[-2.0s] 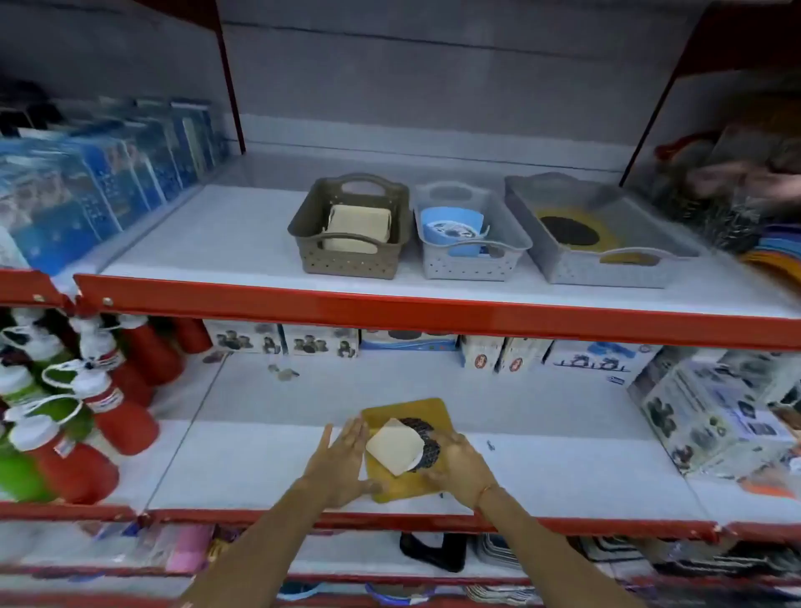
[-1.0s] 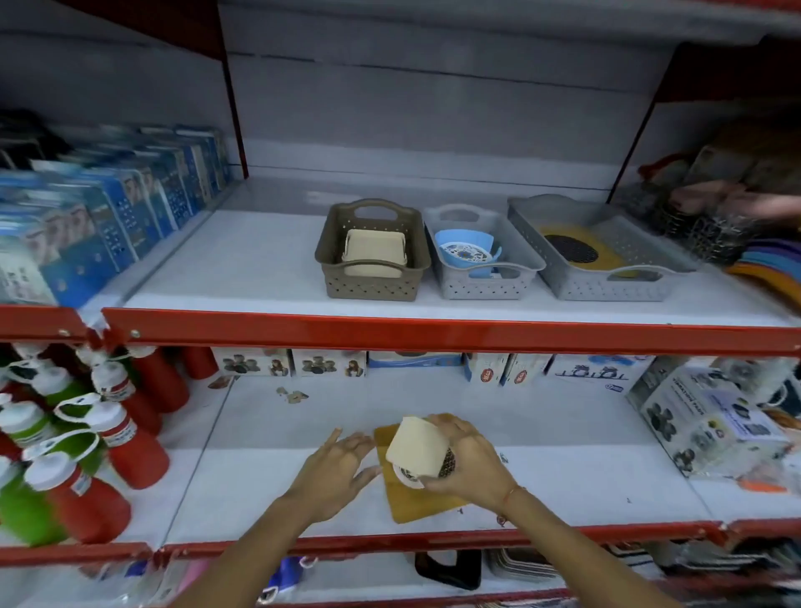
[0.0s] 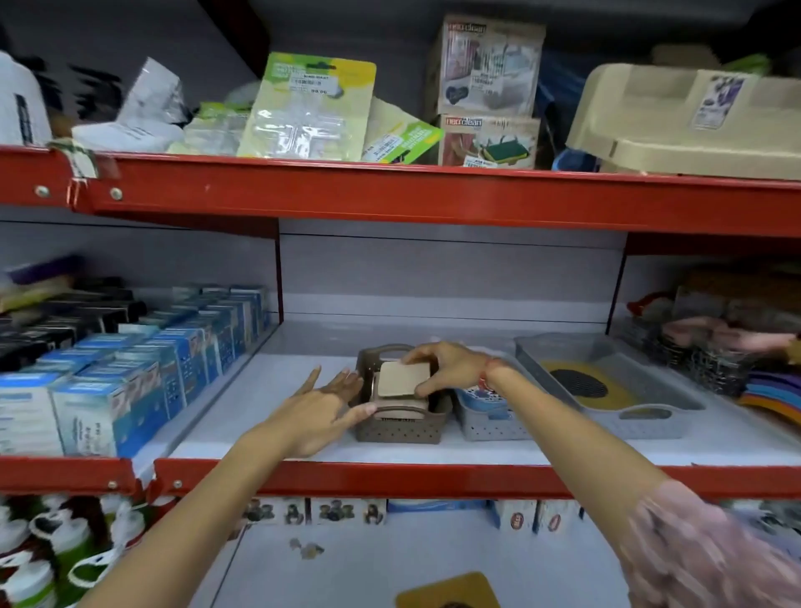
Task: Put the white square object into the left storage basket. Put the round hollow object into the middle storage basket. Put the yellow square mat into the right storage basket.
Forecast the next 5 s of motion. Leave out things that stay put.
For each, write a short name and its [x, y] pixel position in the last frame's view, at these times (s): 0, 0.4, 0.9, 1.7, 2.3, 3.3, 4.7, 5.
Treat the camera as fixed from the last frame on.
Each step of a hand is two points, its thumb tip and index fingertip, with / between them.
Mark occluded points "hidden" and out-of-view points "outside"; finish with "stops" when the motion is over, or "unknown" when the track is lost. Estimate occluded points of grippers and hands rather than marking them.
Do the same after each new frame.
round white perforated strainer: outside outside outside outside outside [479, 392] stops
yellow square mat with black mesh center: [448, 594] [448, 594] [448, 594] [448, 594] [448, 594] [448, 594] outside outside
left hand: [376, 405]/[367, 371] [375, 406]/[368, 371] [408, 470]/[418, 458] outside outside [497, 403]/[463, 401] outside outside
right hand: [416, 393]/[405, 364] [408, 385]/[391, 382] [460, 455]/[446, 450] outside/[459, 599] outside/[491, 579] [482, 383]/[493, 396] outside outside

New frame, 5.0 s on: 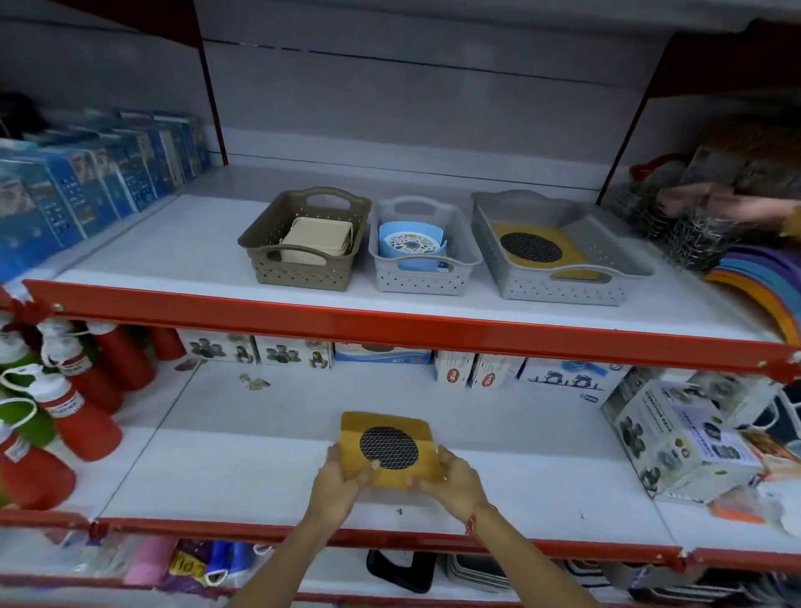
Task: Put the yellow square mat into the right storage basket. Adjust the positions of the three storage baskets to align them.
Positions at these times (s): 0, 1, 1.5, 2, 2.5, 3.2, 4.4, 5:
yellow square mat with black mesh center: [389, 449] [558, 290] [592, 235] [569, 237] [546, 241] [546, 233] stops
small light gray storage basket: [422, 248] [422, 248] [422, 248] [422, 248] [422, 248] [422, 248] [430, 259] [430, 263]
left hand: [377, 463]/[350, 446] [548, 305]/[484, 243] [588, 237]/[545, 257] [550, 255]/[541, 249] [516, 239]/[517, 236] [548, 227]/[534, 234] [442, 151]/[443, 193] [436, 140]/[410, 184]
right hand: [405, 483]/[419, 456] [657, 346]/[620, 297] [658, 245]/[644, 244] [621, 252]/[606, 249] [575, 259]/[567, 248] [569, 241]/[568, 238] [438, 187]/[445, 213] [436, 184]/[442, 195]

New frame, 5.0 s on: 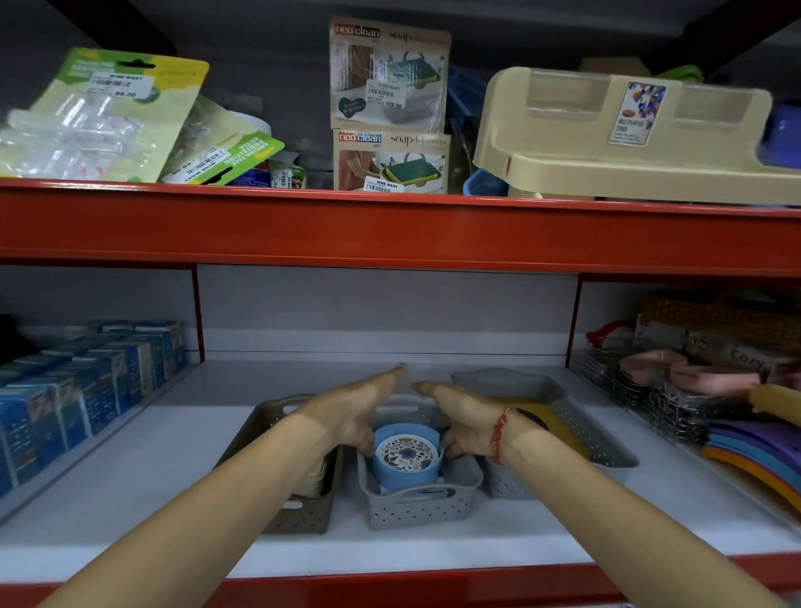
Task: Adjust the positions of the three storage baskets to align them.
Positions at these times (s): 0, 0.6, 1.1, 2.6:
cream-white square piece: [313, 476] [289, 457] [281, 457] [269, 515]
brown storage basket: [285, 465] [285, 465] [285, 465] [273, 501]
left hand: [411, 362]/[389, 394] [291, 379]/[287, 416] [296, 388]/[291, 393] [348, 553]/[336, 565]
right hand: [416, 398]/[422, 398] [295, 394]/[286, 414] [291, 385]/[300, 393] [509, 472]/[502, 472]

